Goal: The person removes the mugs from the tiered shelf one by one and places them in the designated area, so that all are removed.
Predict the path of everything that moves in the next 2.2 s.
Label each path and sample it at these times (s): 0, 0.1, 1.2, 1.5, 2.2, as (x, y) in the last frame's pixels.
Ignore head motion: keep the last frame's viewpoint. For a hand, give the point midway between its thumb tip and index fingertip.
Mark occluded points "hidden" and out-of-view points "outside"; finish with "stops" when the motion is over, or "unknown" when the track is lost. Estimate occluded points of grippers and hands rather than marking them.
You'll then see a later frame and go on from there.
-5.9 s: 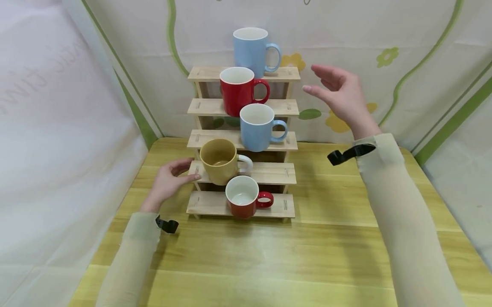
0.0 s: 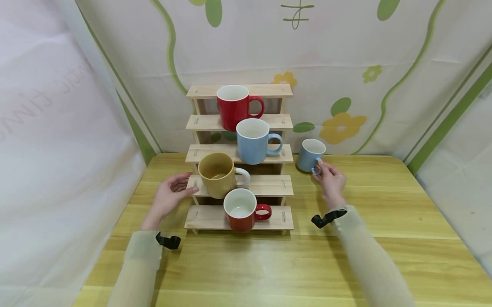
right hand: (320, 162) (319, 162) (318, 151) (325, 121) (283, 91)

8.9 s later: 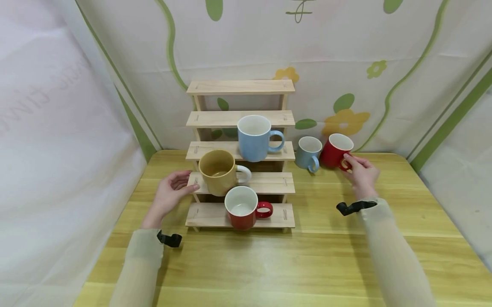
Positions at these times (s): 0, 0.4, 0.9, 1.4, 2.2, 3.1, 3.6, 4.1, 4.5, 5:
right hand: (350, 155) (345, 160) (341, 160) (338, 161) (344, 152) (298, 132) (279, 134) (272, 135) stops

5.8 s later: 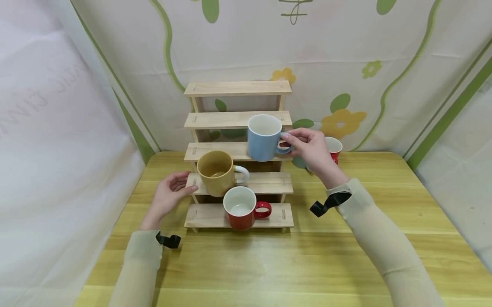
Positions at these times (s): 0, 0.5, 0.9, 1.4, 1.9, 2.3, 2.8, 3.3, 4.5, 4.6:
light blue mug: (264, 137) (275, 139) (288, 139) (311, 142) (341, 144) (363, 148) (371, 159) (368, 162) (352, 155) (352, 155)
right hand: (283, 135) (296, 138) (310, 141) (336, 144) (367, 150) (388, 156) (395, 166) (386, 170) (364, 162) (364, 162)

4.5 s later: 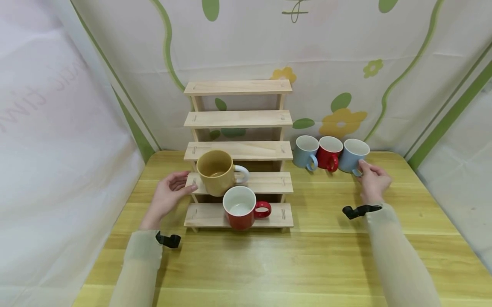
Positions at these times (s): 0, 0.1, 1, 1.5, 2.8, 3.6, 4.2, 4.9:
right hand: (365, 162) (365, 162) (362, 161) (369, 141) (265, 158) (237, 173) stops

